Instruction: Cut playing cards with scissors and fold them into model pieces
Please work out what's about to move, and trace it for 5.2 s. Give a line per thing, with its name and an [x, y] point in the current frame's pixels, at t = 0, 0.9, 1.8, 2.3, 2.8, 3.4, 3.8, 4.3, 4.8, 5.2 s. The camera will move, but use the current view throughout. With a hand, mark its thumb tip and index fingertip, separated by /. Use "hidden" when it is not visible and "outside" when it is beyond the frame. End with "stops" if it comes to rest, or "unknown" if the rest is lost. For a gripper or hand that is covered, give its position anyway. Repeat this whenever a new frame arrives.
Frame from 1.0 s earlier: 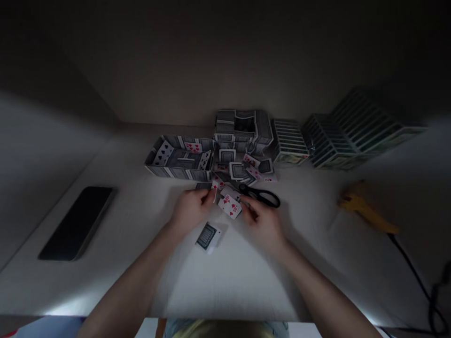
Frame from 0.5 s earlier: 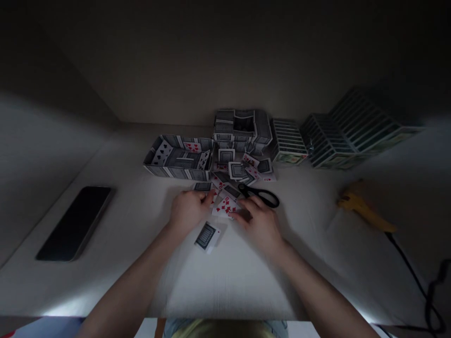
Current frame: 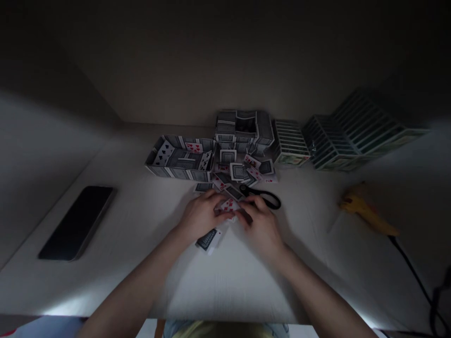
ten of diamonds card piece: [228, 204] [235, 204] [230, 197] stops
left hand: [231, 214]/[227, 201] [233, 205]/[227, 214] [233, 211]/[232, 188] [235, 209]/[228, 192] [233, 204]/[228, 196] [233, 199]/[229, 195] stops
right hand: [239, 213]/[237, 206] [246, 204]/[245, 205] [237, 209]/[232, 189] [235, 209]/[233, 201] [236, 201]/[237, 189] [237, 199]/[238, 190] [236, 199]/[235, 196] stops

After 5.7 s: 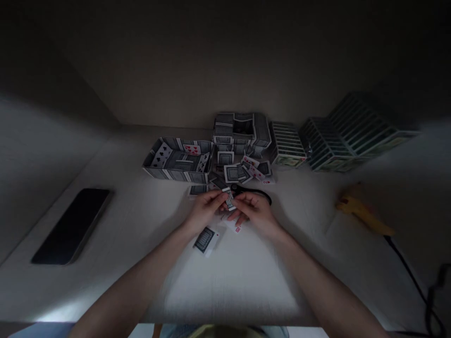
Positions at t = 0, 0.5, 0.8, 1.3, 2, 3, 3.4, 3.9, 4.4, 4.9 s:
ten of diamonds card piece: [229, 199] [231, 201] [233, 203] [231, 203] [232, 205] [229, 207] [230, 207] [228, 209] [229, 212] [228, 214]
right hand: [233, 201]/[234, 204] [232, 203]/[233, 208] [233, 203]/[235, 207] [233, 202]/[235, 210] [234, 203]/[236, 211] [230, 205]/[235, 217] stops

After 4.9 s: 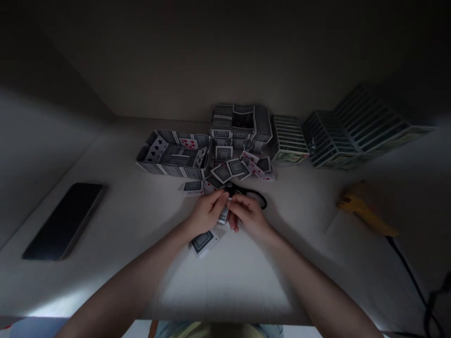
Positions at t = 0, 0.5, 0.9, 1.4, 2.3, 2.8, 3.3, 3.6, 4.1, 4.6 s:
ten of diamonds card piece: [224, 212] [223, 212] [224, 209] [221, 207] [227, 208] [230, 210] [229, 208] [231, 209] [233, 208] [228, 206]
left hand: [228, 196]/[223, 209] [227, 199]/[223, 211] [225, 195]/[217, 213] [226, 197]/[221, 215] [229, 203]/[223, 216] [232, 205]/[226, 222] [233, 201]/[227, 222] [235, 209]/[225, 223] [234, 206]/[226, 224] [230, 201]/[217, 217]
right hand: [227, 202]/[230, 214] [227, 202]/[233, 201] [226, 205]/[232, 207] [228, 202]/[230, 210] [230, 203]/[231, 211] [231, 199]/[233, 212] [235, 197]/[238, 212] [238, 196]/[240, 211] [238, 195]/[239, 211] [234, 200]/[231, 195]

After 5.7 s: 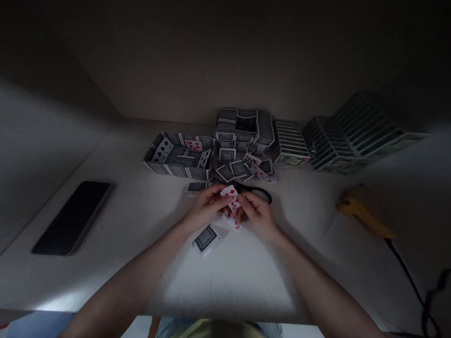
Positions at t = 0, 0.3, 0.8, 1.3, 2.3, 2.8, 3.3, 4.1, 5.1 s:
black-handled scissors: [249, 190] [249, 190] [249, 190] [248, 195] [257, 194] [258, 202] [246, 212] [227, 226] [224, 223]
ten of diamonds card piece: [230, 198] [232, 195] [217, 182] [216, 180] [206, 176] [209, 178] [209, 181] [199, 178] [215, 187]
left hand: [235, 198]/[233, 193] [230, 191]/[230, 199] [214, 183]/[212, 192] [212, 181]/[211, 190] [204, 178]/[202, 187] [207, 180]/[206, 188] [206, 180]/[206, 189] [197, 177]/[200, 183] [210, 189]/[210, 201]
right hand: [238, 197]/[237, 207] [241, 195]/[238, 201] [246, 198]/[242, 192] [254, 201]/[252, 186] [253, 206]/[252, 197] [271, 220]/[250, 205] unknown

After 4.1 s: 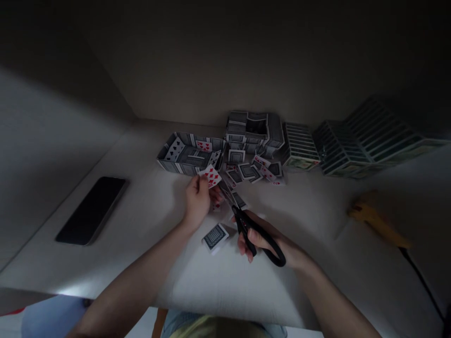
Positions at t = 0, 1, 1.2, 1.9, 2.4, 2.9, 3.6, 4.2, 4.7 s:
ten of diamonds card piece: [210, 177] [225, 186] stops
left hand: [208, 176]/[211, 182] [220, 188]/[220, 200] stops
right hand: [249, 232]/[240, 229] [239, 230]/[231, 225] [239, 230]/[231, 225] [243, 228]/[231, 224] [243, 230]/[232, 225] [242, 228]/[230, 222] [241, 229]/[232, 224] [239, 230]/[231, 225] [237, 228]/[230, 224]

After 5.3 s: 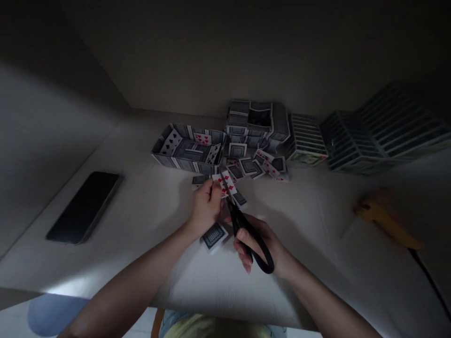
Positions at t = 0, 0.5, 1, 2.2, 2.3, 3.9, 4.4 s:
black-handled scissors: [238, 221] [239, 220] [238, 220] [237, 219] [236, 219] [272, 189] [259, 196]
ten of diamonds card piece: [224, 184] [224, 184] hidden [221, 184] [221, 185] [218, 192] [218, 189]
right hand: [236, 230]/[229, 223] [235, 229]/[228, 222] [233, 231]/[227, 222] [230, 232]/[227, 220] [230, 234]/[227, 221] [265, 196]/[271, 182] [272, 206]/[261, 185]

